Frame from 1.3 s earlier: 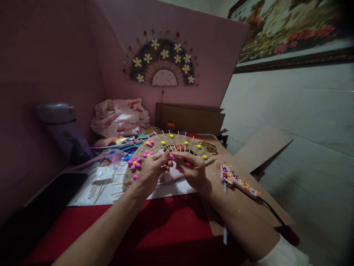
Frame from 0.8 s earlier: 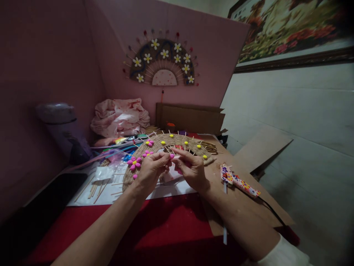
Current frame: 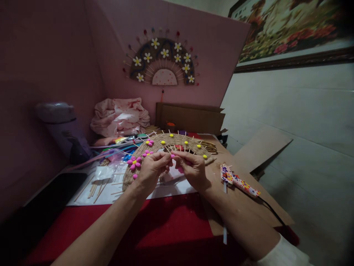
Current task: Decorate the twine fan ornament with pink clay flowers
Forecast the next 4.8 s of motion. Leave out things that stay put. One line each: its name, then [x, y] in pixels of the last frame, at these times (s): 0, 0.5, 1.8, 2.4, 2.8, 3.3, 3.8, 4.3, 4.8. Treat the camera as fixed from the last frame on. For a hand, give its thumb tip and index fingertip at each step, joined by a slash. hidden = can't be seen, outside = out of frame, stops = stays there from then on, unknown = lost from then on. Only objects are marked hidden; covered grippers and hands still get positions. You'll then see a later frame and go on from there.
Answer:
small pink clay petal: [173, 157] [170, 155] [172, 156] [172, 155] [171, 155] [172, 156] [171, 155] [151, 135] [142, 143]
left hand: [173, 155]/[171, 162] [171, 151]/[171, 159] [172, 154]/[171, 161] [171, 152]/[172, 160] [172, 154]/[172, 161] [172, 155]/[171, 162] [172, 155]/[172, 157] [155, 136]/[152, 136] [140, 142]/[141, 142]

